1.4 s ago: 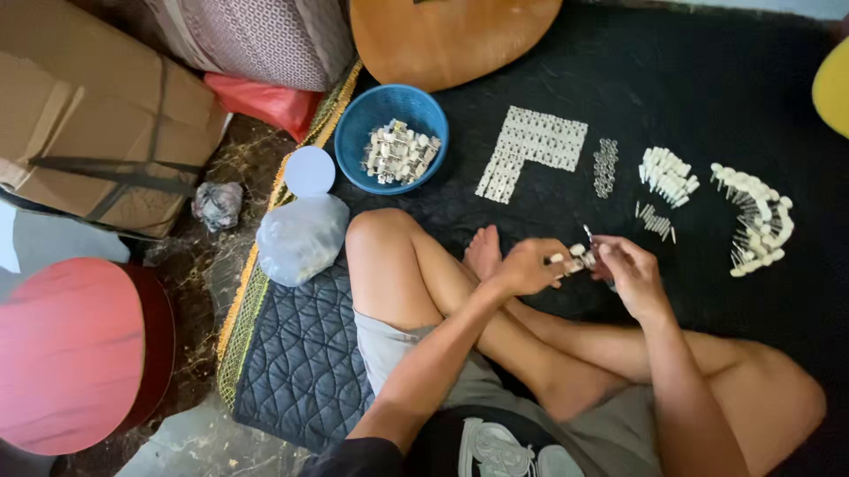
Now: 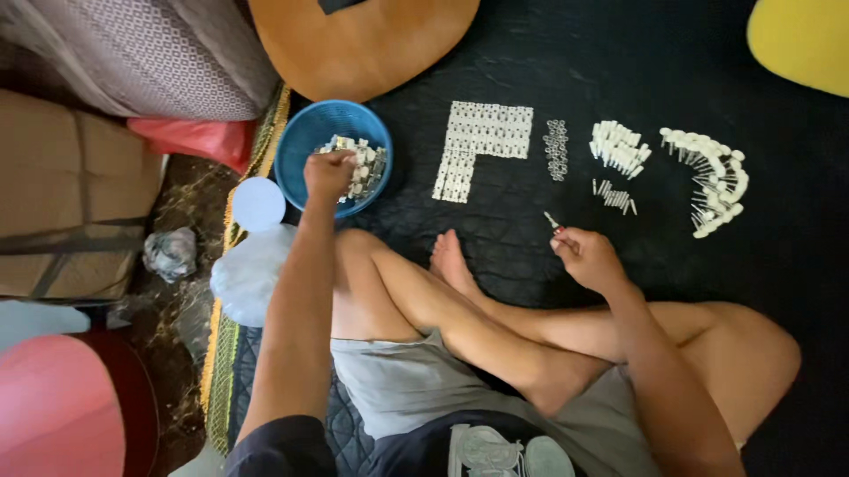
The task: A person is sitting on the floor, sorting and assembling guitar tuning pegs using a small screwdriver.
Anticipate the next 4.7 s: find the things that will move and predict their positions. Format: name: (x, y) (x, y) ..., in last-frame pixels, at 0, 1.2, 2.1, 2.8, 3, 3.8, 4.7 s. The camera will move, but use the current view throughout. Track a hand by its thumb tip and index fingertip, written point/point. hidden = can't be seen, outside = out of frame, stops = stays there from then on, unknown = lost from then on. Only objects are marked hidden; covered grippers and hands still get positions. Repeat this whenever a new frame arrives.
red-handled screwdriver: (561, 232) (567, 233) (574, 224) (603, 251) stops
metal tuner base plate: hidden (465, 181) (532, 204) (538, 239) (531, 227) (530, 228) (544, 231)
tuning key with white knob: (703, 229) (703, 229) (703, 229) (703, 229) (703, 229) (704, 221) (558, 237)
left hand: (353, 160)/(352, 154) (468, 190)/(462, 190) (518, 238)/(516, 245) (534, 263)/(543, 251) (529, 245)/(534, 242) (530, 239)/(544, 237) (541, 239)/(549, 246)
right hand: (556, 246)/(552, 241) (557, 248)/(556, 243) (559, 229)/(553, 231) (702, 215)/(700, 216) (734, 233)/(732, 228) (707, 227)/(716, 227) (570, 241)/(567, 236)

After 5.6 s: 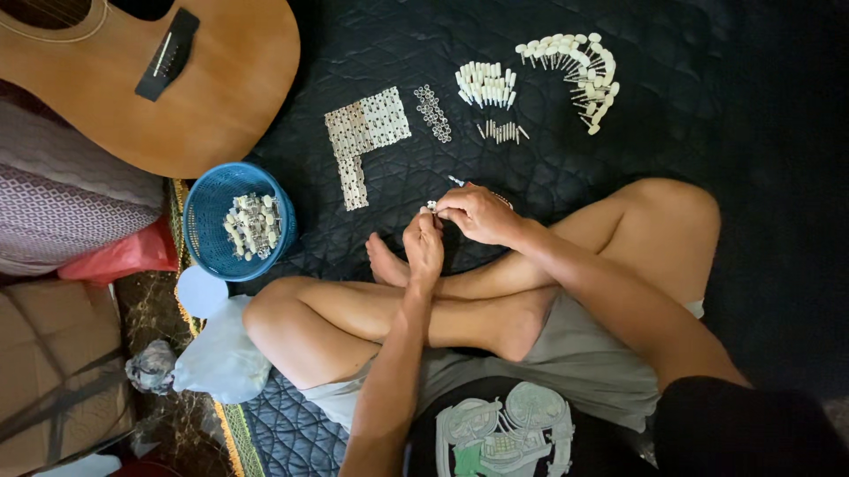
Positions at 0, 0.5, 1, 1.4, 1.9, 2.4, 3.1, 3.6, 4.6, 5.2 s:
metal tuner base plate: (431, 211) (433, 212) (431, 207) (429, 204) (439, 198) (440, 200) (448, 202) (447, 203) (451, 205) (444, 202)
tuning key with white knob: (436, 212) (440, 215) (441, 211) (438, 208) (451, 196) (452, 199) (460, 207) (459, 208) (463, 209) (457, 203)
metal string post: (524, 133) (524, 133) (524, 133) (524, 133) (524, 133) (496, 156) (454, 190) (449, 193) (452, 195) hidden
left hand: (423, 208)/(440, 230) (425, 210)/(439, 230) (413, 210)/(442, 228) (421, 204)/(439, 219) (441, 207)/(450, 202) (443, 209)/(448, 205) (450, 208)/(454, 204) (449, 208)/(451, 203) (451, 211)/(459, 200) (444, 209)/(448, 200)
right hand: (442, 212)/(439, 217) (444, 218)/(441, 216) (444, 219)/(442, 208) (444, 207)/(444, 219) (529, 128)/(528, 114) (534, 141)/(531, 110) (456, 191)/(448, 190) (454, 197)/(447, 196) (449, 204)/(443, 200) (467, 142)/(460, 142)

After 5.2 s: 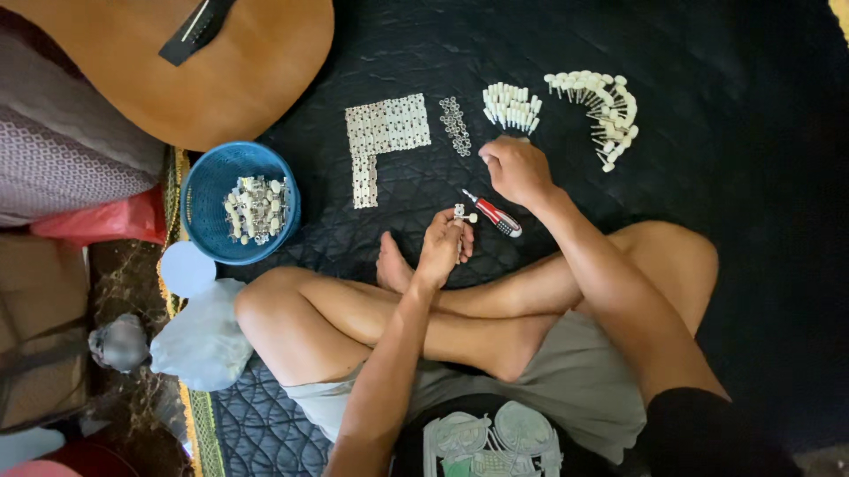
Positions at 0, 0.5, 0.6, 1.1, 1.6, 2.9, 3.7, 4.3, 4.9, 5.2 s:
small metal gear: (466, 154) (466, 154) (466, 154) (469, 158) (470, 166) (459, 212) (460, 214) (459, 217) (460, 225) hidden
left hand: (458, 222)/(463, 213) (459, 219)/(463, 211) (461, 219)/(464, 211) (458, 219)/(461, 211) (453, 215)/(456, 206) (452, 224)/(456, 214) (452, 224)/(459, 217) (453, 225)/(463, 220) (461, 226)/(468, 240) (461, 228)/(470, 233)
right hand: (490, 160)/(483, 159) (470, 160)/(472, 165) (470, 160)/(474, 167) (475, 160)/(470, 160) (470, 168)/(465, 167) (464, 212)/(458, 212) (466, 212)/(462, 208) (462, 214)/(452, 210) (459, 220)/(454, 219) (461, 218)/(456, 215)

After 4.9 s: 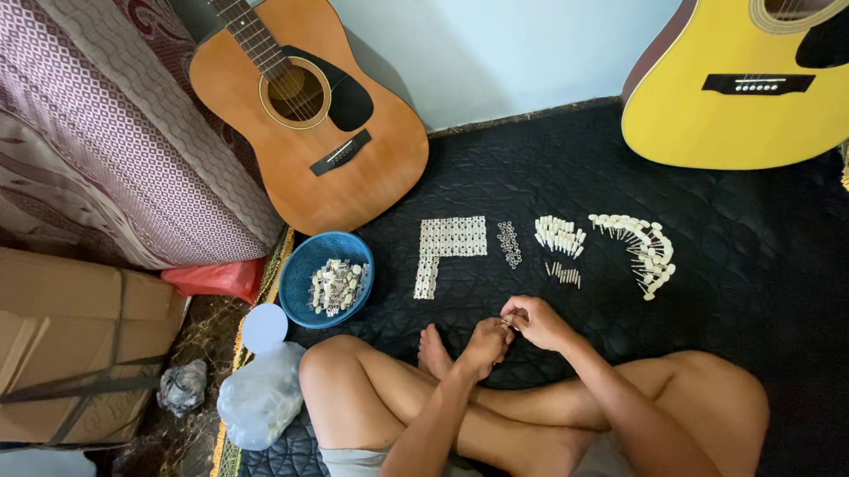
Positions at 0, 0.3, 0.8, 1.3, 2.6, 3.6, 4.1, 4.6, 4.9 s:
red-handled screwdriver: (538, 322) (538, 322) (538, 322) (538, 322) (538, 322) (538, 322) (535, 318) (536, 305) (531, 309)
left hand: (506, 326)/(512, 339) (506, 328)/(514, 333) (507, 328)/(513, 338) (505, 325)/(512, 339) (505, 327)/(512, 339) (503, 327)/(508, 338) (500, 322)/(509, 326) stops
right hand: (506, 319)/(501, 318) (508, 319)/(503, 316) (507, 319)/(502, 313) (507, 318)/(502, 314) (506, 319)/(502, 316) (539, 297)/(533, 291) (537, 342)/(544, 308) (536, 313)/(540, 301) (539, 315)/(535, 304)

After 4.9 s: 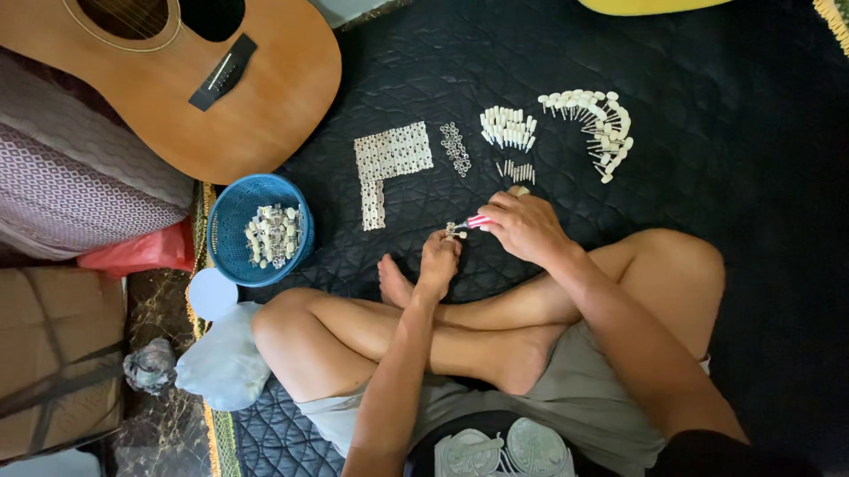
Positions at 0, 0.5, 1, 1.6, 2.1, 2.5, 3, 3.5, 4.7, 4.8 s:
red-handled screwdriver: (479, 221) (479, 221) (478, 222) (466, 230) (464, 230) (468, 235) (468, 235) (467, 232) (472, 226) (471, 226)
metal tuner base plate: (450, 231) (452, 230) (452, 232) (448, 232) (436, 228) (431, 227) (430, 227) (426, 226) stops
tuning key with white knob: (460, 235) (462, 234) (463, 236) (457, 237) (447, 230) (438, 225) (434, 223) stops
left hand: (449, 241)/(459, 238) (450, 240)/(458, 235) (450, 241)/(459, 236) (448, 241)/(444, 230) (439, 237)/(428, 221) (433, 235)/(417, 218) (428, 237)/(412, 218) (424, 235)/(409, 217) (418, 253)/(421, 241) (420, 255)/(422, 242)
right hand: (489, 227)/(483, 216) (489, 227)/(483, 217) (488, 228)/(484, 220) (476, 234)/(475, 233) (469, 240)/(467, 230) (469, 251)/(468, 226) (463, 244)/(466, 230) (470, 246)/(473, 222) (479, 239)/(483, 216) (479, 228)/(478, 221)

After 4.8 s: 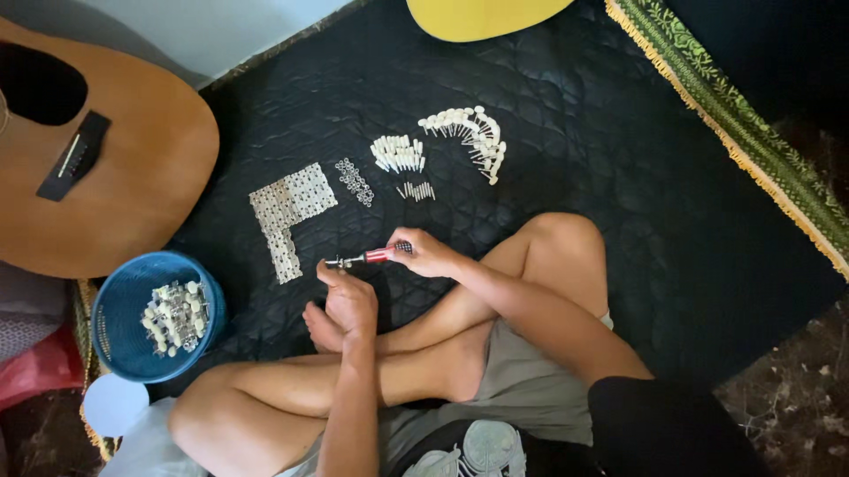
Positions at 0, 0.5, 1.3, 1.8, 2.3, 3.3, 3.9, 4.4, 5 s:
left hand: (345, 294)/(344, 281) (345, 288)/(332, 280) (339, 292)/(326, 284) (336, 278)/(317, 268) (337, 279)/(316, 269) (342, 284)/(324, 273) (344, 280)/(322, 267) (340, 307)/(323, 297) (341, 303)/(327, 295)
right hand: (388, 255)/(386, 248) (381, 260)/(376, 250) (382, 267)/(379, 245) (379, 260)/(376, 262) (375, 274)/(374, 251) (373, 281)/(377, 254) (385, 258)/(379, 266) (382, 277)/(381, 252) (381, 262)/(381, 268)

